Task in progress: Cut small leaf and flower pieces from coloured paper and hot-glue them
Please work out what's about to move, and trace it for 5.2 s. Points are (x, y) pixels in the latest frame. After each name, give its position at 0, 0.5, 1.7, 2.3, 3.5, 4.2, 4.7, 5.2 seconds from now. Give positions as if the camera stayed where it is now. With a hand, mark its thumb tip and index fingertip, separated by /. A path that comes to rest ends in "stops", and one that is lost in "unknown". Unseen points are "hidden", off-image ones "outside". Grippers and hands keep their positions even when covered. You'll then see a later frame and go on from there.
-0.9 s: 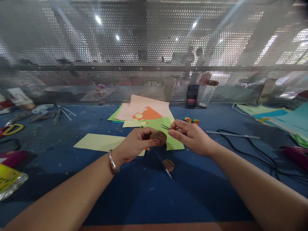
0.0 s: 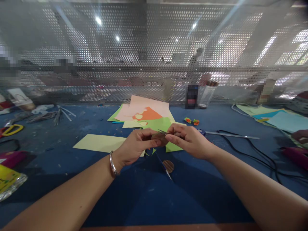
large brown cardboard disc: (159, 139) (160, 140) (160, 141) (161, 141) (142, 160) stops
dark thread snips: (171, 134) (172, 131) (171, 137) (171, 135) (174, 149) stops
green paper sheet with cut-outs: (162, 128) (162, 128) (163, 127) (162, 128) (160, 133) (151, 111) (138, 116) (124, 120)
orange paper sheet with cut-outs: (151, 115) (151, 115) (151, 115) (151, 115) (151, 115) (151, 115) (151, 115) (157, 118)
left hand: (164, 143)/(166, 140) (164, 144)/(158, 134) (166, 143)/(167, 141) (166, 143)/(165, 143) (146, 133)/(142, 133) (137, 112)/(133, 114) unknown
right hand: (165, 137)/(170, 140) (165, 135)/(169, 136) (164, 139)/(169, 144) (166, 134)/(172, 143) (167, 153)/(177, 153) stops

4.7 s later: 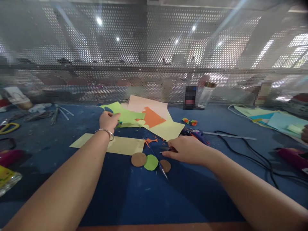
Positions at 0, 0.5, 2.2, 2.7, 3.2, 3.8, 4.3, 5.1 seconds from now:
small brown cardboard disc: (165, 166) (165, 166) (165, 166) (165, 167) (172, 121) (174, 120) (178, 115) (168, 125)
dark thread snips: (171, 150) (171, 149) (168, 149) (171, 156) (185, 121) (188, 123) (190, 123) (183, 125)
green paper sheet with cut-outs: (134, 115) (120, 119) stops
orange paper sheet with cut-outs: (152, 118) (153, 118) (153, 128) (153, 120) (156, 124) (160, 123) (159, 109) (155, 106)
right hand: (164, 153)/(173, 153) (164, 153)/(173, 152) (164, 158)/(164, 153) (170, 169)/(169, 162) (173, 124)/(176, 124) (174, 120)/(179, 122) (179, 114)/(184, 118) (168, 125)/(176, 126)

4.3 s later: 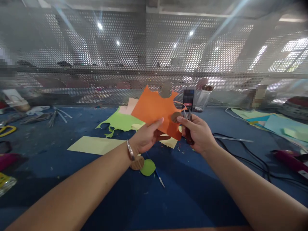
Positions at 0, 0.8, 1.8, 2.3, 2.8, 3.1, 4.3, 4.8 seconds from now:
small brown cardboard disc: (177, 117) (166, 128) (165, 126) (166, 126) (155, 118) (154, 117) (163, 123) (162, 121)
dark thread snips: (188, 126) (181, 128) (180, 127) (180, 128) (180, 132) (176, 134) stops
orange paper sheet with cut-outs: (157, 112) (153, 109) (149, 106) (150, 105) (134, 106) (132, 107) (134, 112) (136, 109)
left hand: (163, 118)/(166, 119) (169, 127)/(171, 124) (169, 124)/(167, 117) (169, 125)/(166, 118) (158, 117)/(152, 114) (157, 116)/(151, 115) (165, 120)/(159, 117) (164, 119)/(158, 113)
right hand: (177, 117)/(182, 121) (166, 127)/(174, 129) (166, 129)/(171, 128) (167, 128)/(171, 128) (177, 115)/(171, 125) (174, 117)/(165, 128) (170, 120)/(167, 132) (170, 120)/(169, 133)

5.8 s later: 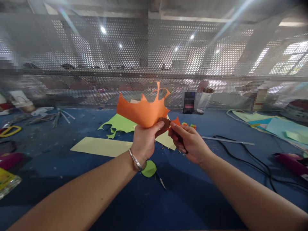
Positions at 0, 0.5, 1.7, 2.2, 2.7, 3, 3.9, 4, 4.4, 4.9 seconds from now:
small brown cardboard disc: (163, 124) (156, 124) (162, 126) (166, 128) (165, 128) (163, 127) (162, 125) (160, 126) (157, 125) (160, 126)
dark thread snips: (179, 137) (177, 137) (176, 131) (178, 132) (180, 129) (178, 129) (177, 126) (176, 129) (175, 134) (176, 134)
orange paper sheet with cut-outs: (144, 111) (148, 115) (147, 108) (150, 108) (151, 104) (151, 103) (158, 110) (156, 114) (161, 119) (166, 120)
left hand: (166, 121)/(163, 118) (158, 120)/(156, 119) (165, 124)/(164, 123) (170, 126)/(168, 125) (170, 125)/(168, 124) (168, 124)/(166, 122) (167, 125)/(165, 123) (165, 125)/(163, 123) (163, 123)/(160, 122) (166, 125)/(162, 122)

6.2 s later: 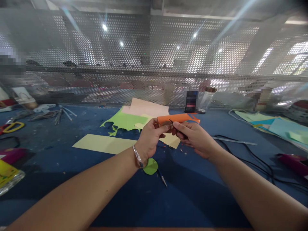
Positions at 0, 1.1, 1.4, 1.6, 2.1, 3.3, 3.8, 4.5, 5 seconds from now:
small brown cardboard disc: (166, 126) (161, 120) (163, 123) (164, 123) (167, 125) (167, 124) (167, 124) (165, 126) (165, 127)
orange paper sheet with cut-outs: (178, 119) (165, 116) (174, 116) (180, 117) (204, 101) (206, 102) (208, 108) (198, 120) (197, 123)
left hand: (173, 125)/(166, 122) (166, 121)/(161, 117) (168, 123)/(163, 117) (170, 124)/(163, 117) (173, 126)/(165, 119) (171, 125)/(166, 126) (170, 125)/(168, 125) (169, 127)/(169, 128) (169, 129)/(169, 129)

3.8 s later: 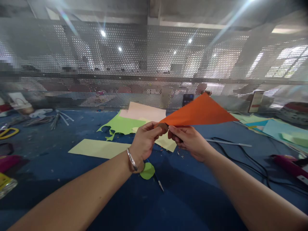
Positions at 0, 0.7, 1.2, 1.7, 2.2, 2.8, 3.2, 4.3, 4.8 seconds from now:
orange paper sheet with cut-outs: (201, 112) (192, 124) (191, 127) (188, 128) (181, 129) (180, 127) stops
left hand: (166, 130)/(163, 129) (165, 132)/(165, 132) (165, 133)/(165, 133) (166, 132)/(166, 134) (165, 132)/(165, 132) (165, 132)/(166, 133) (168, 132)/(168, 133) (168, 132)/(168, 131) (165, 132)/(166, 132)

